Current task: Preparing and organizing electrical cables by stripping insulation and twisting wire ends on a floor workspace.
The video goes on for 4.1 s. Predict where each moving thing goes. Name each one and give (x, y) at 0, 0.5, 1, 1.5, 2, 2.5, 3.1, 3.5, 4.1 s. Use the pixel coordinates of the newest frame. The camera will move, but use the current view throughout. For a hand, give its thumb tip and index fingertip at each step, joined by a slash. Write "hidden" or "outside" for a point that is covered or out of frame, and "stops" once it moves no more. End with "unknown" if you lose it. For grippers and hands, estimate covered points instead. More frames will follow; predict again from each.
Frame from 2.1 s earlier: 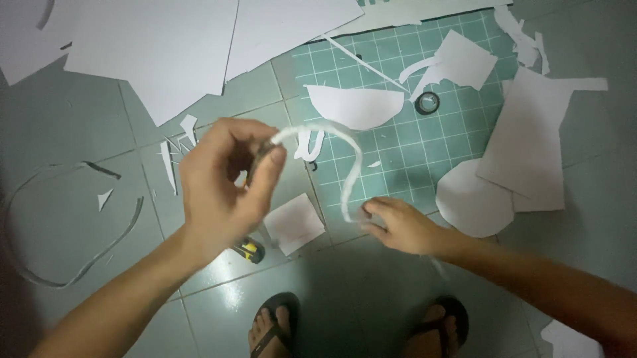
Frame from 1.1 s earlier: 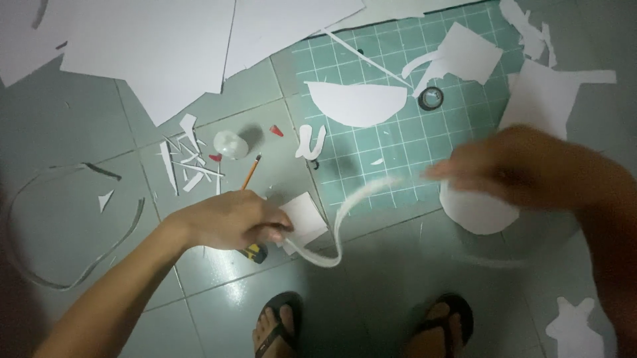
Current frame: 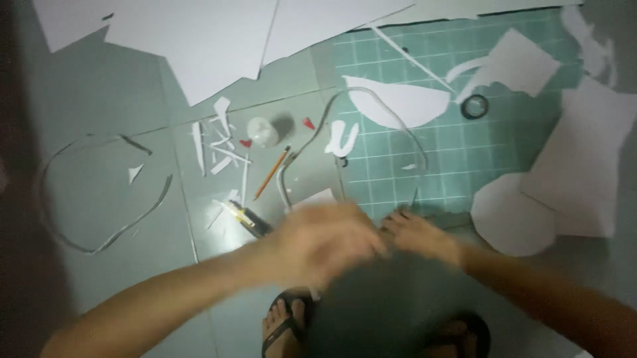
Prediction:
translucent white LED strip cable: (406, 129) (421, 123) (419, 132) (418, 133) (423, 133) (427, 138) (425, 142) (412, 154) (433, 151)
white power cord with plug: (283, 189) (283, 189) (283, 189) (283, 189) (306, 227) (324, 214) (359, 226) (353, 231) (347, 231)
left hand: (368, 249)/(383, 244) outside (333, 336)/(347, 333) (330, 323)/(338, 316) (299, 267)/(298, 266) (324, 239)/(338, 231) (369, 243)/(368, 237) (374, 251)/(382, 250) (362, 245)/(369, 242)
right hand: (406, 236)/(394, 234) (407, 222)/(392, 212) (417, 198)/(411, 189) (425, 191)/(415, 186) (432, 183)/(433, 197) (416, 198)/(453, 213) (383, 227)/(417, 240) (389, 288)/(416, 277) (401, 239)/(399, 233)

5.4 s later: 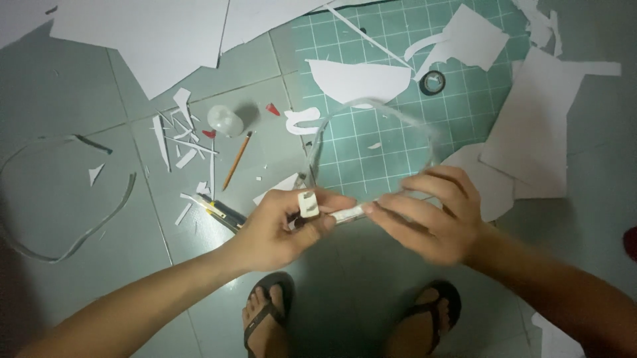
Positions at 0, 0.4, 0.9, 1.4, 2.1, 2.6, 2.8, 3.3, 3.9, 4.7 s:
translucent white LED strip cable: (418, 123) (422, 119) (408, 135) (392, 145) (376, 146) (394, 153) (395, 145) (394, 116) (386, 110) (386, 110)
white power cord with plug: (305, 199) (302, 206) (285, 204) (277, 208) (274, 215) (289, 221) (289, 208) (289, 174) (280, 170) (281, 170)
left hand: (327, 221)/(349, 203) (334, 231)/(351, 213) (314, 249)/(350, 225) (306, 254)/(332, 223) (293, 265)/(323, 239) (343, 263)/(351, 245) (336, 241)/(345, 224) (334, 216)/(343, 202) (333, 233)/(338, 215) (308, 232)/(318, 220)
right hand: (368, 201)/(373, 212) (373, 201)/(375, 213) (379, 220)/(372, 215) (358, 228)/(358, 231) (344, 247)/(345, 243) (344, 254)/(338, 250) (349, 237)/(351, 230) (362, 211)/(368, 217) (476, 130)/(535, 129) (432, 82)/(435, 77)

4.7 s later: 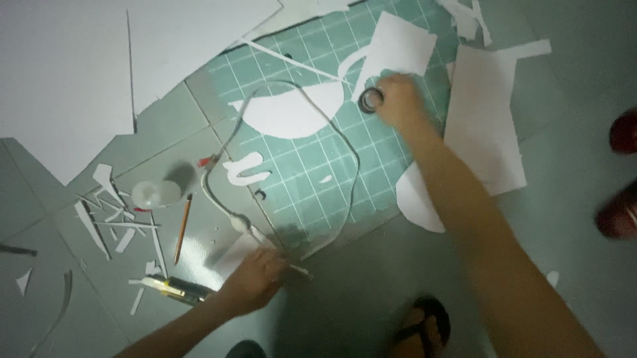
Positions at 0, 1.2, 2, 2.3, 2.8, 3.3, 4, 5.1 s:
translucent white LED strip cable: (343, 137) (343, 137) (343, 137) (343, 137) (343, 137) (343, 137) (354, 150) (365, 130)
white power cord with plug: (240, 222) (240, 222) (240, 222) (240, 222) (240, 222) (240, 222) (240, 222) (225, 226)
long thin white strip: (297, 63) (290, 70) (285, 72) (322, 119) (264, 188) (206, 234) (161, 280) (143, 282)
black electrical tape roll: (371, 99) hidden hidden (367, 152) stops
square white cutout with tails: (400, 47) (390, 55) (398, 62) stops
white half-circle cutout: (291, 110) (291, 110) (282, 105) (277, 116) (256, 175) stops
left hand: (281, 280)/(289, 265) (266, 302)/(274, 293) (261, 294)/(270, 285) (251, 267)/(256, 247) (231, 210)/(244, 190) (239, 197)/(257, 188) (182, 266)/(181, 270) (263, 268)/(266, 265)
right hand: (377, 98)/(379, 92) (353, 95)/(356, 93) (340, 107)/(349, 104) (380, 140)/(373, 130) (328, 155)/(323, 150) (267, 217)/(260, 193) (350, 225)/(342, 217) (356, 229)/(350, 224)

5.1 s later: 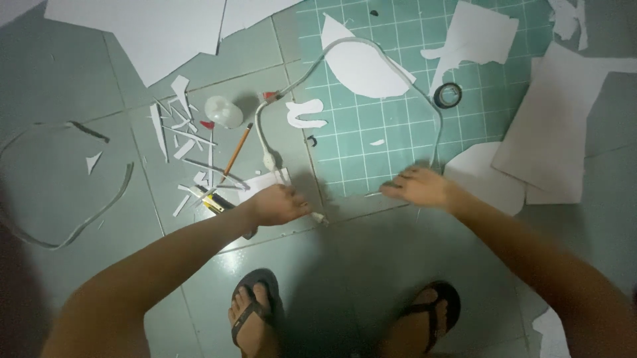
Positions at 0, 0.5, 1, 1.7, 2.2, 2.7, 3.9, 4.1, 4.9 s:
translucent white LED strip cable: (426, 97) (424, 72) (411, 65) (432, 79) (408, 91) (381, 128) (402, 276) (410, 284) (442, 270)
white power cord with plug: (271, 161) (276, 138) (219, 89) (286, 185) (283, 191) (301, 199) (220, 220) (200, 225) (265, 204)
left hand: (298, 209)/(301, 207) (307, 169)/(304, 158) (123, 67)/(75, 25) (239, 151)/(247, 126) (244, 204)/(239, 203) (295, 205)/(291, 215) (299, 225)/(295, 213) (293, 222)/(296, 214) (267, 217)/(265, 197)
right hand: (394, 194)/(388, 188) (405, 167)/(404, 165) (407, 129)/(407, 125) (343, 157)/(337, 148) (342, 160)/(353, 154) (326, 181)/(335, 179) (359, 221)/(360, 226) (349, 247)/(353, 252) (408, 200)/(413, 219)

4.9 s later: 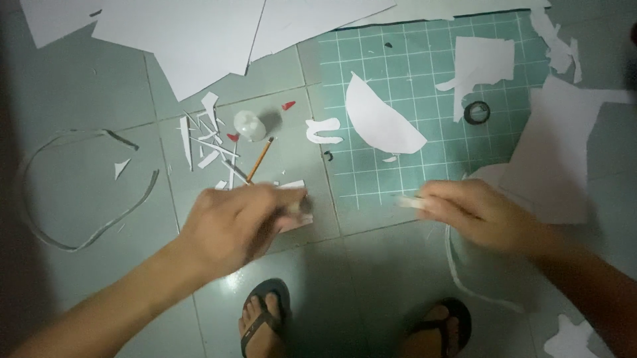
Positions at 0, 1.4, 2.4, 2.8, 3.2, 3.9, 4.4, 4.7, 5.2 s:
translucent white LED strip cable: (458, 280) (470, 293) (448, 298) (448, 300) (461, 298) (458, 304) (456, 302) (455, 303) (467, 293)
white power cord with plug: (294, 207) (357, 219) (370, 224) (270, 195) (263, 186) (278, 194) (281, 197) (287, 194) (263, 197)
left hand: (299, 217)/(298, 197) (350, 226)/(358, 202) (367, 225)/(368, 208) (368, 227)/(372, 208) (364, 229)/(373, 204) (366, 231)/(368, 214) (371, 236)/(370, 214) (376, 228)/(379, 206) (353, 223)/(356, 203)
right hand: (428, 208)/(432, 227) (407, 232)/(394, 226) (405, 232)/(395, 223) (400, 234)/(393, 232) (407, 237)/(399, 233) (395, 237)/(392, 238) (396, 235)/(388, 235) (406, 232)/(396, 232) (379, 223)/(372, 227)

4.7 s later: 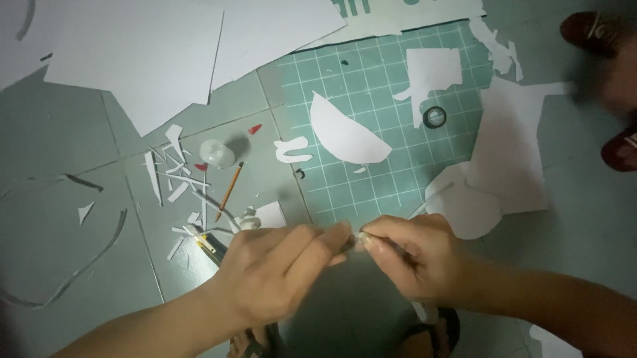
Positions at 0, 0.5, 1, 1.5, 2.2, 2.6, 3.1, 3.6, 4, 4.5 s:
translucent white LED strip cable: (423, 312) (437, 299) (434, 279) (381, 279) (370, 257) (371, 224) (359, 246) (366, 238) (365, 234) (358, 238)
white power cord with plug: (249, 222) (229, 226) (255, 198) (259, 184) (253, 191) (306, 216) (319, 238) (314, 220) (313, 225) (303, 221)
black electrical tape roll: (434, 117) (434, 117) (426, 114) (450, 122) stops
left hand: (340, 246)/(340, 225) (323, 241)/(324, 221) (318, 231)/(323, 218) (318, 226)/(323, 212) (324, 202)/(313, 201) (319, 224)/(321, 207) (338, 250)/(340, 242) (337, 235)/(323, 239) (332, 237)/(321, 241) (334, 244)/(332, 241)
right hand: (373, 246)/(363, 247) (348, 238)/(343, 243) (415, 123)/(434, 92) (405, 110)/(404, 104) (339, 209)/(344, 233) (359, 228)/(365, 234) (360, 247)/(345, 240) (352, 241)/(344, 229) (353, 241)/(351, 233) (356, 248)/(351, 232)

